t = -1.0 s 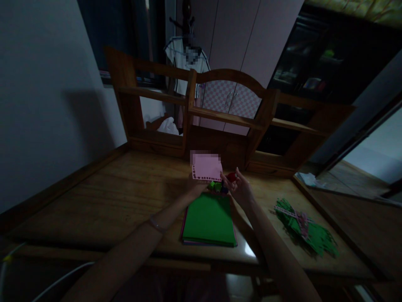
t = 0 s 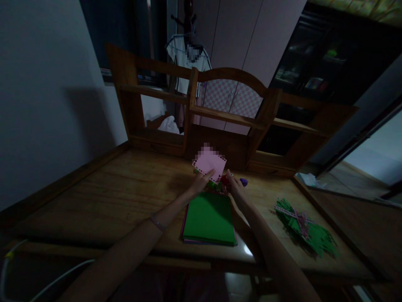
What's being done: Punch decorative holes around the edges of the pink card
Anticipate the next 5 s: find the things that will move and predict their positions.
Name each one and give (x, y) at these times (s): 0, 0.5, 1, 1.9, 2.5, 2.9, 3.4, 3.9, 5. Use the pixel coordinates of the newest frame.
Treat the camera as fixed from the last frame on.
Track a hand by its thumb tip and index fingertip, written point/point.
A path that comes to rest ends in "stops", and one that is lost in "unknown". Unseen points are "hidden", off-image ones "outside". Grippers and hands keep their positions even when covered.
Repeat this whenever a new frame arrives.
pink card with punched edges: (210, 164) (214, 162) (216, 164) stops
left hand: (215, 170)/(216, 167) (216, 170)/(219, 166) (219, 173)/(220, 167) (219, 173)/(219, 166) (218, 173)/(219, 165) (219, 174)/(220, 166) (220, 176)/(221, 171) stops

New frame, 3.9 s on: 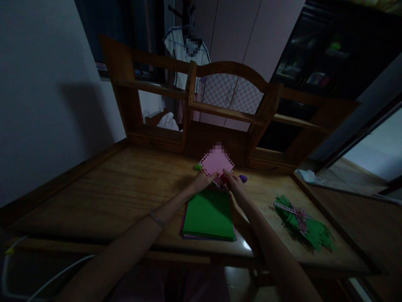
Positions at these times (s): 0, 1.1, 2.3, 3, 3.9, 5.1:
pink card with punched edges: (217, 164) (216, 162) (212, 161) (212, 160) (197, 154) (194, 155)
red craft punch: (224, 179) hidden (228, 176) stops
left hand: (219, 173)/(221, 167) (220, 174)/(223, 169) (217, 170)/(218, 162) (216, 170)/(218, 162) (205, 164)/(205, 165) (204, 163)/(203, 163)
right hand: (226, 170)/(223, 181) (225, 172)/(221, 173) (233, 169)/(229, 180) (240, 167)/(227, 178) (242, 167)/(232, 181) (237, 169)/(231, 181)

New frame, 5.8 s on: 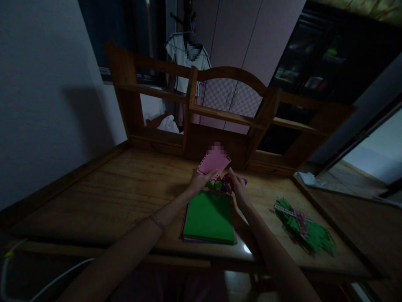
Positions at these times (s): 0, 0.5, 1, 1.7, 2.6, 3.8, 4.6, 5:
left hand: (218, 171)/(216, 167) (219, 174)/(218, 168) (220, 174)/(218, 165) (220, 176)/(218, 167) (220, 179)/(220, 170) (223, 179)/(224, 172) (218, 171)/(219, 167) (220, 173)/(219, 166)

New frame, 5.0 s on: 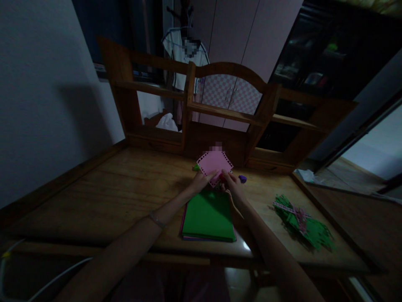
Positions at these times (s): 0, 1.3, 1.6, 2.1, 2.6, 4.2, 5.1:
pink card with punched edges: (215, 164) (220, 167) (221, 167) (218, 163) (213, 163) (216, 161) (228, 157)
red craft punch: hidden hidden hidden (224, 177) (230, 175) (232, 179) (241, 177)
left hand: (219, 171)/(218, 164) (220, 173)/(219, 172) (219, 173)/(219, 173) (218, 172)/(219, 169) (216, 170)/(215, 166) unknown
right hand: (225, 172)/(221, 179) (224, 172)/(220, 180) (221, 174)/(219, 182) (226, 171)/(223, 179) (234, 168)/(228, 173) (223, 175)/(225, 177) (235, 171)/(235, 175)

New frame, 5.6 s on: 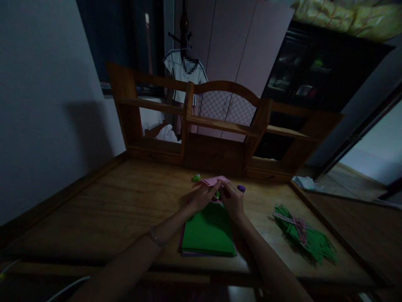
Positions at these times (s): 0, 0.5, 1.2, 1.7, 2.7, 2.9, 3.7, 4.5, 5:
pink card with punched edges: (215, 181) (205, 174) (207, 176) (206, 177) (207, 181) (208, 181) (207, 177) (212, 174) (211, 169)
right hand: (222, 189)/(218, 181) (219, 190)/(218, 179) (220, 190)/(216, 186) (220, 189)/(218, 186) (221, 189)/(219, 189) (221, 189)/(220, 190) (230, 182)/(227, 182) (230, 182)/(232, 190) (232, 181)/(225, 180)

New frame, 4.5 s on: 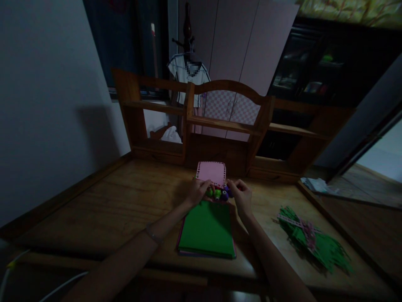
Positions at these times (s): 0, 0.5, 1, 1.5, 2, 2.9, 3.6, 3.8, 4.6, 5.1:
pink card with punched edges: (212, 173) (211, 168) (226, 172) (225, 173) (214, 165) (213, 168) (207, 160) (206, 160) (200, 160) (208, 162)
green craft punch: (211, 192) (211, 192) (211, 192) (211, 192) (211, 192) (211, 192) (211, 192) (210, 191) (218, 181) (219, 180)
left hand: (212, 180)/(214, 192) (213, 184)/(213, 188) (214, 188)/(218, 188) (207, 173)/(209, 178) (206, 174)/(205, 182) (205, 174)/(206, 178) (206, 174)/(207, 173) (203, 172)/(206, 172) (208, 176)/(208, 173) (210, 175)/(210, 179)
right hand: (231, 181)/(233, 190) (231, 180)/(226, 179) (226, 182)/(225, 184) (227, 181)/(227, 187) (233, 179)/(230, 184) (229, 187)/(229, 188) (223, 186)/(223, 184) (211, 194)/(212, 187) (218, 186)/(220, 181) (221, 184)/(223, 176)

